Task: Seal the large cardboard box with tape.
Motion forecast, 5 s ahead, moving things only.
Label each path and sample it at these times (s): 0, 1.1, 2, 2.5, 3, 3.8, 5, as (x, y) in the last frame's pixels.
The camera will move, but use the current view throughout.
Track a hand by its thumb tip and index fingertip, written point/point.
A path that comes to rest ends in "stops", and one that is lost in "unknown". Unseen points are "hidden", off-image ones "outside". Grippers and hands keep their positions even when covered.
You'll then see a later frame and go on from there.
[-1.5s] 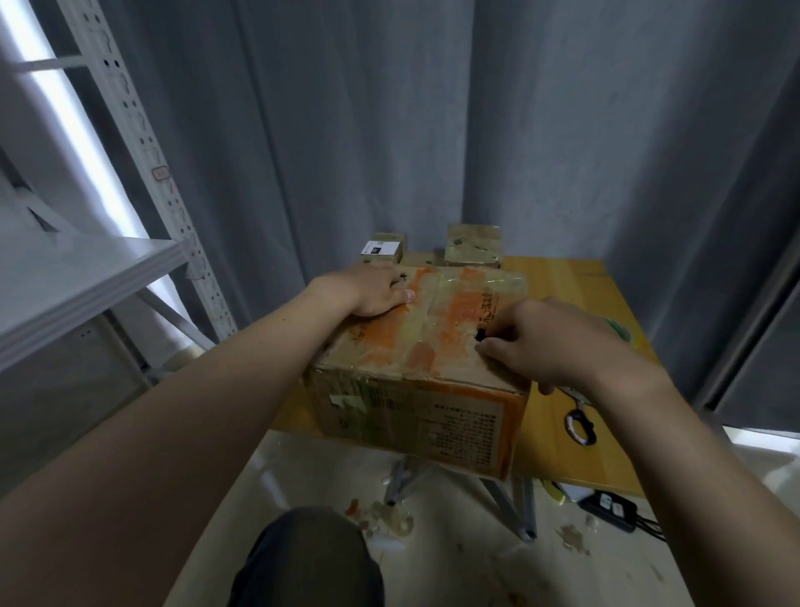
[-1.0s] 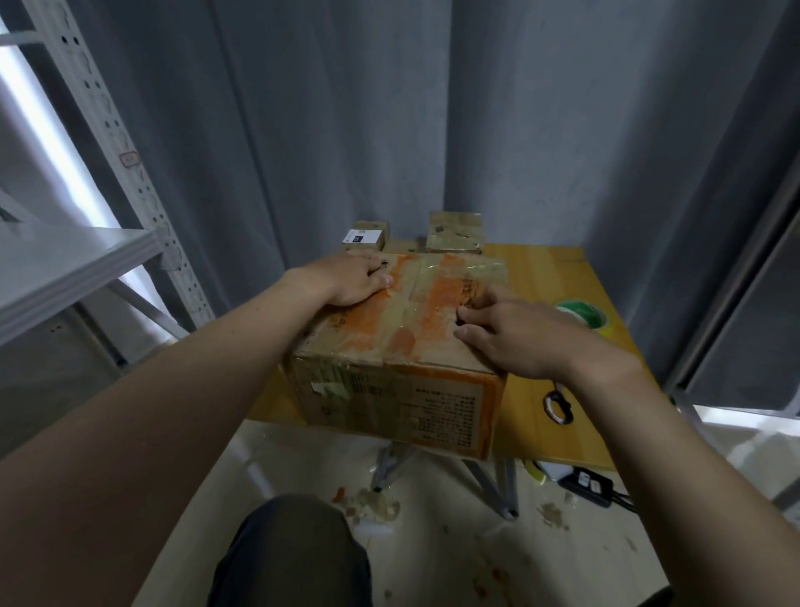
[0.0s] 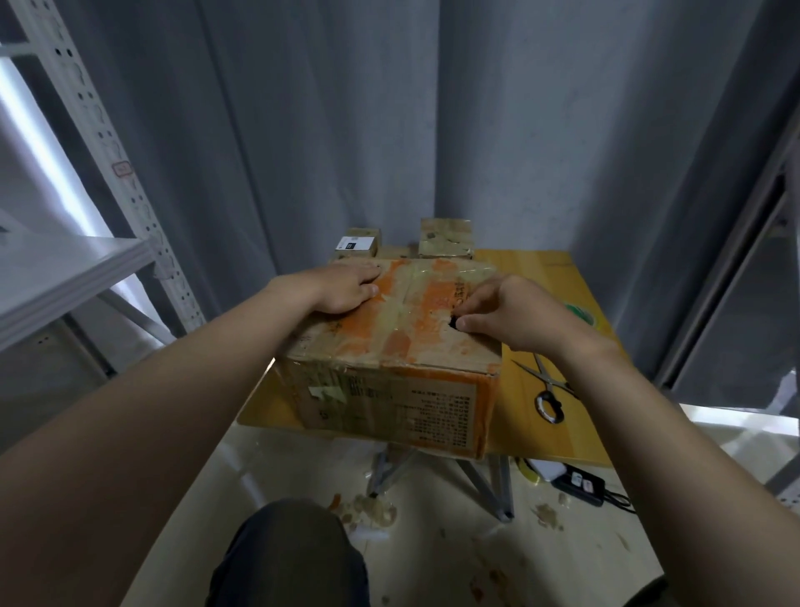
large orange and brown cardboard box: (394, 350) (395, 348) (407, 342) (435, 329) (428, 334) stops
yellow tape roll: (576, 317) hidden hidden (561, 288) (452, 213) (422, 397) (389, 475)
left hand: (376, 285)/(379, 263) (514, 368)/(452, 313) (350, 366)/(391, 332) (376, 347)/(418, 326) (467, 254)/(469, 240) (433, 326)/(444, 375) (407, 420)/(404, 422)
right hand: (453, 317)/(450, 317) (448, 280)/(464, 260) (539, 305)/(533, 308) (563, 300)/(566, 300) (457, 236)/(472, 211) (448, 209)/(452, 216) (399, 273)/(413, 252)

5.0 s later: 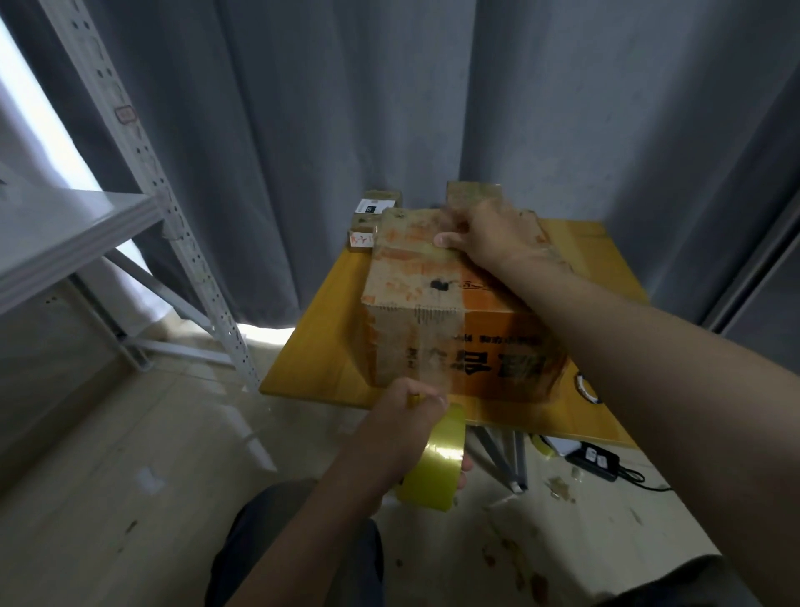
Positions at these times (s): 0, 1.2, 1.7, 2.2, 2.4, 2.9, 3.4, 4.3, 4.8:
yellow tape roll: (432, 457) (445, 450) (432, 447) (434, 447) (428, 446) (421, 453) (420, 453) (479, 495) (464, 493)
black-handled scissors: (585, 382) (585, 382) (595, 367) (631, 430) (623, 428) (523, 403) (492, 394) (634, 311) (603, 399)
left hand: (447, 398)/(442, 399) (451, 394)/(451, 396) (448, 392)/(451, 396) (439, 392)/(445, 394) (433, 393)/(439, 395) (432, 398)/(437, 402) (434, 396)/(440, 400) (518, 444)/(514, 450) (504, 439)/(499, 445)
right hand: (434, 239)/(447, 216) (538, 224)/(512, 206) (589, 389)/(629, 389) (617, 431)/(656, 453) (611, 446)/(670, 453) (529, 443)/(538, 402) (485, 417)/(510, 404) (613, 314)/(639, 316) (571, 236)/(565, 237)

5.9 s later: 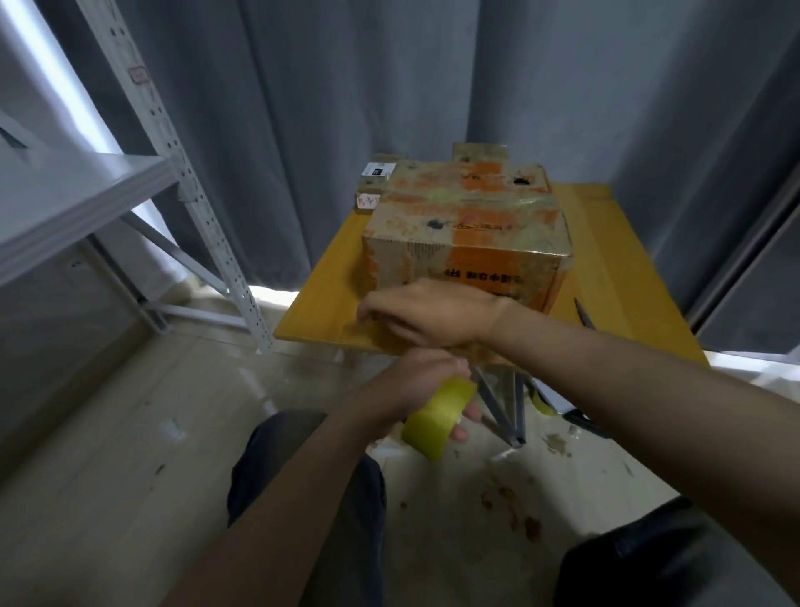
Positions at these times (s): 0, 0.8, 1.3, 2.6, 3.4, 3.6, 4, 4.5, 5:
large orange and brown cardboard box: (466, 244) (466, 244) (466, 244) (466, 244) (466, 244) (466, 244) (459, 245) (480, 245) (493, 214)
yellow tape roll: (439, 417) (423, 287) (429, 341) (411, 365) (414, 359) (412, 355) (406, 347) (455, 322) (477, 125)
left hand: (468, 365)/(471, 379) (447, 238)/(425, 211) (437, 282)/(447, 294) (432, 298)/(434, 318) (433, 306)/(430, 317) (428, 301)/(422, 306) (376, 249)/(362, 262) (432, 273)/(393, 233) (458, 145)/(447, 100)
right hand: (386, 317)/(360, 310) (441, 224)/(450, 234) (465, 146)/(474, 157) (454, 169)/(474, 157) (384, 181)/(425, 178) (397, 151)/(389, 146) (554, 207)/(577, 205) (589, 222)/(585, 230) (621, 94)/(606, 89)

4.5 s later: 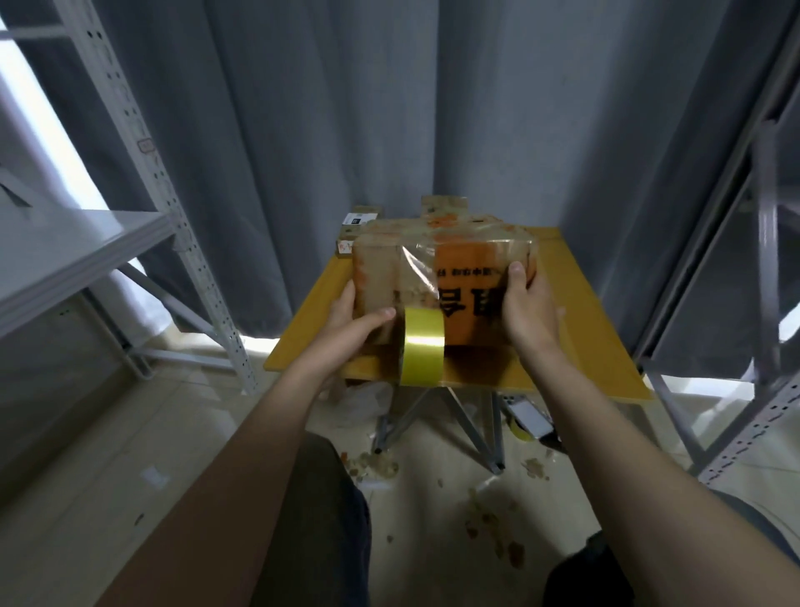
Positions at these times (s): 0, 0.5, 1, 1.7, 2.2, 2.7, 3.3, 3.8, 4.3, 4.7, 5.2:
large orange and brown cardboard box: (442, 282) (448, 257) (448, 255) (452, 252) (451, 250) (447, 250) (427, 242) (436, 266) (441, 295) stops
yellow tape roll: (422, 347) (428, 190) (411, 155) (439, 230) (436, 303) (439, 308) (418, 203) (425, 211) (422, 224) (421, 226) (423, 241)
left hand: (398, 304)/(368, 273) (412, 207)/(403, 173) (411, 180)/(416, 184) (404, 219)/(392, 194) (410, 220)/(394, 188) (394, 311)/(380, 265) (424, 208)/(363, 193) (408, 206)/(414, 228) (412, 228)/(414, 237) (421, 308)/(391, 246) (419, 306)/(393, 249)
right hand: (522, 261)/(525, 267) (530, 169)/(521, 163) (413, 177)/(405, 166) (440, 201)/(425, 217) (438, 274)/(430, 294) (505, 294)/(498, 284) (495, 219)/(480, 221) (489, 244)/(483, 230) (467, 224)/(472, 229) (409, 230)/(411, 232) (417, 225)/(412, 242)

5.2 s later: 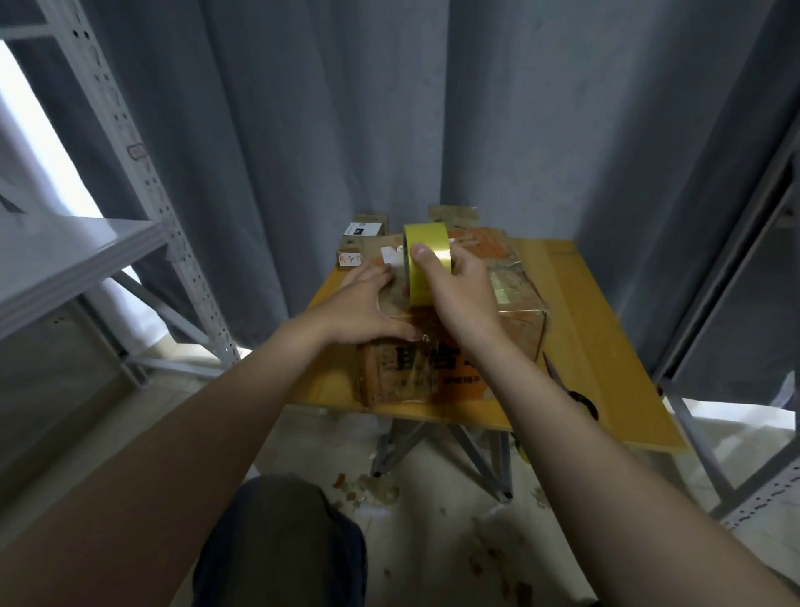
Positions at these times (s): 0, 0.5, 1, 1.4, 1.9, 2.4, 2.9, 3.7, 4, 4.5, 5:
large orange and brown cardboard box: (450, 315) (449, 319) (449, 315) (449, 315) (448, 313) (435, 275) (440, 291) (430, 292) (430, 292) (429, 293) (436, 287)
yellow tape roll: (428, 263) (428, 281) (433, 359) (433, 389) (433, 389) (399, 264) (415, 171) (390, 172) (388, 174) (405, 186) (414, 296)
left hand: (421, 336)/(395, 268) (403, 324)/(394, 279) (399, 318)/(391, 277) (401, 319)/(391, 275) (388, 363)/(360, 353) (393, 283)/(335, 244) (383, 233)/(413, 213) (400, 233)/(389, 219) (393, 238)/(389, 227) (388, 233)/(391, 244) (384, 236)/(376, 214)
right hand: (420, 246)/(414, 264) (428, 253)/(407, 271) (434, 317)/(406, 347) (431, 356)/(416, 381) (514, 362)/(530, 363) (520, 300)/(521, 264) (535, 215)/(520, 194) (389, 153)/(413, 177) (391, 157)/(398, 190) (398, 163)/(398, 201) (413, 257)/(394, 282)

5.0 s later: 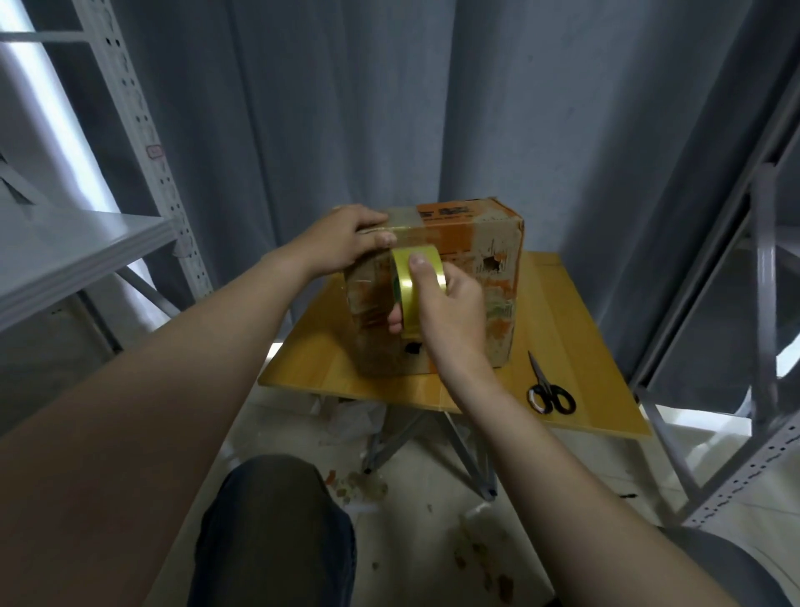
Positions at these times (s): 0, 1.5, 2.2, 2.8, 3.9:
large orange and brown cardboard box: (435, 285) (429, 287) (437, 307) (446, 320) (445, 309)
yellow tape roll: (418, 290) (424, 376) (403, 281) (420, 269) (429, 298)
left hand: (391, 238)/(383, 218) (382, 326)/(352, 311) (414, 305)/(395, 258) (395, 297)/(412, 285) (401, 318)/(400, 274)
right hand: (421, 254)/(403, 275) (504, 310)/(503, 327) (503, 270)/(497, 265) (405, 279)/(407, 283) (446, 259)/(412, 295)

